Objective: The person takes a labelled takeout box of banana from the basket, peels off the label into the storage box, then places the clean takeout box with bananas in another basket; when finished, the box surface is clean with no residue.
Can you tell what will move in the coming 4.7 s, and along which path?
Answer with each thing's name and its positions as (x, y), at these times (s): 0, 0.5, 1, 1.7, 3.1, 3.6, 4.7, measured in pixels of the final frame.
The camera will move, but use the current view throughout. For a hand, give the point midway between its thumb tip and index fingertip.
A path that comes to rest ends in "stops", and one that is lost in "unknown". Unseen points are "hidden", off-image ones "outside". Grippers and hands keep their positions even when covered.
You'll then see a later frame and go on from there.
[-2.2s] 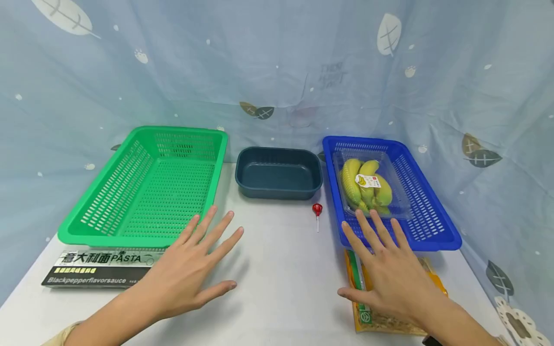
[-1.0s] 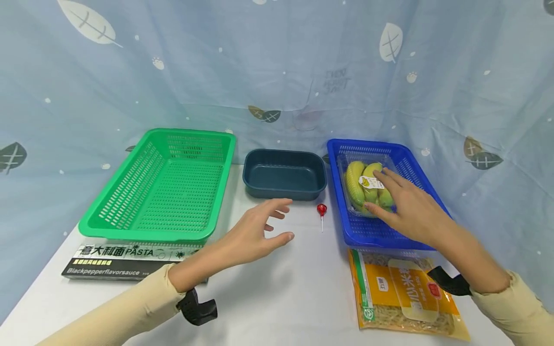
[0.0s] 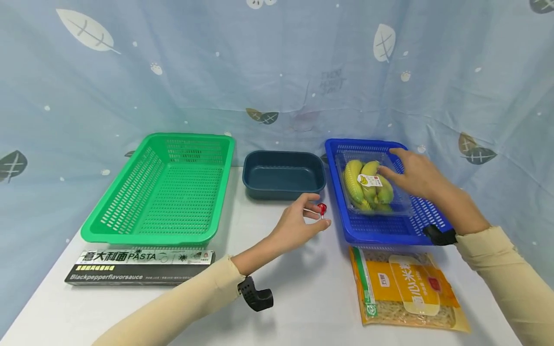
clear plastic box of bananas: (372, 184) (372, 184) (372, 184) (372, 184) (374, 181) (384, 173) (365, 168)
white banana sticker label: (370, 180) (370, 180) (370, 180) (369, 181) (372, 178) (379, 169) (362, 164)
left hand: (324, 210) (335, 212) (342, 212) (345, 212) (345, 213) (344, 212) (338, 198)
right hand: (384, 159) (388, 152) (383, 155) (388, 158) (397, 155) (411, 139) (403, 130)

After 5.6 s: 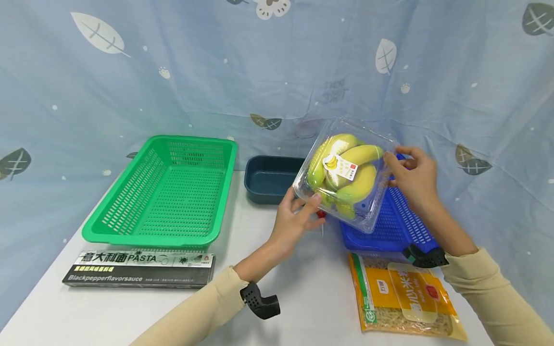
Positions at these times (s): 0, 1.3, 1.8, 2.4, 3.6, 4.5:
clear plastic box of bananas: (345, 174) (323, 187) (320, 201) (308, 198) (289, 248) (282, 246)
white banana sticker label: (340, 167) (312, 178) (306, 190) (295, 182) (277, 232) (273, 230)
left hand: (313, 188) (276, 184) (265, 188) (250, 191) (239, 232) (242, 233)
right hand: (390, 151) (386, 158) (362, 171) (354, 188) (330, 241) (318, 242)

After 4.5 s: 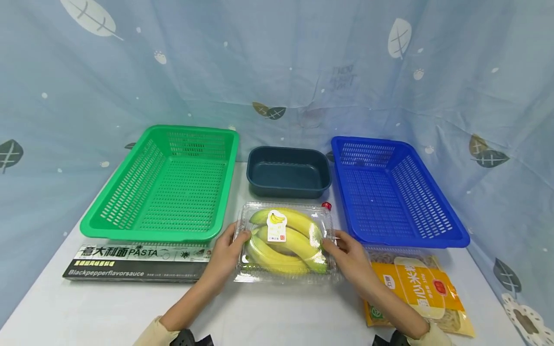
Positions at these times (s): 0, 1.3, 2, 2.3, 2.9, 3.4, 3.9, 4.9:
right hand: (324, 237) (329, 257) (321, 225) (312, 217) (289, 207) (278, 208) (271, 212) (276, 215)

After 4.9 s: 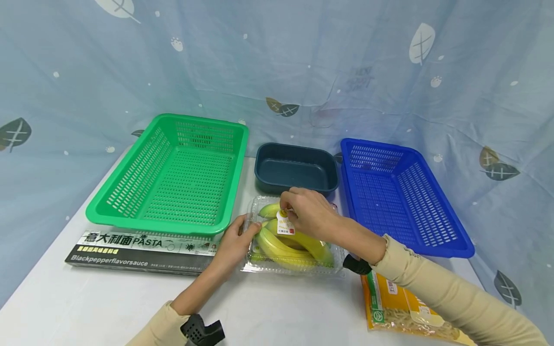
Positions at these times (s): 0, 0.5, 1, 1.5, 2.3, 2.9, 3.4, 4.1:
white banana sticker label: (286, 222) (286, 223) (287, 222) (291, 217) (310, 215) (319, 220) (323, 212) (321, 195)
left hand: (255, 220) (254, 220) (254, 220) (254, 220) (250, 221) (263, 223) (251, 199) (251, 167)
right hand: (284, 214) (286, 214) (290, 214) (296, 211) (315, 217) (327, 222) (332, 214) (328, 196)

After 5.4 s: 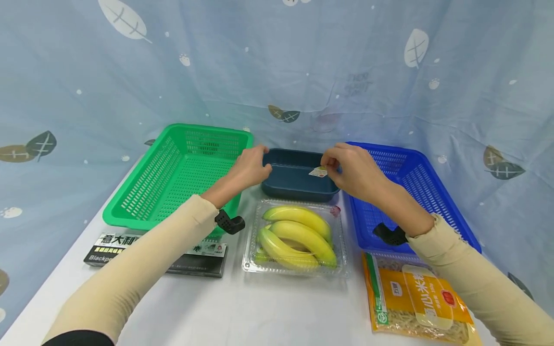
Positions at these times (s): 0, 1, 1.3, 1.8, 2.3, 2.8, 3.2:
white banana sticker label: (319, 172) (314, 173) (312, 174) (307, 173) (304, 176) (307, 176) (309, 176)
left hand: (268, 156) (266, 170) stops
right hand: (324, 169) (317, 167) (312, 167) (306, 166) (303, 168) (306, 168) (307, 166)

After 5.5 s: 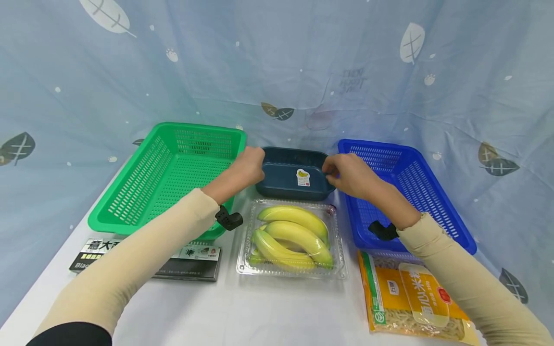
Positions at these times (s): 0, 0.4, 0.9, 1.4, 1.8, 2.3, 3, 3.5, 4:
left hand: (258, 171) (258, 166) (260, 168) (257, 184) (258, 207) (251, 227) (247, 221) (249, 213) (254, 215)
right hand: (324, 176) (327, 184) (334, 197) (337, 213) (336, 225) (342, 240) (338, 250) stops

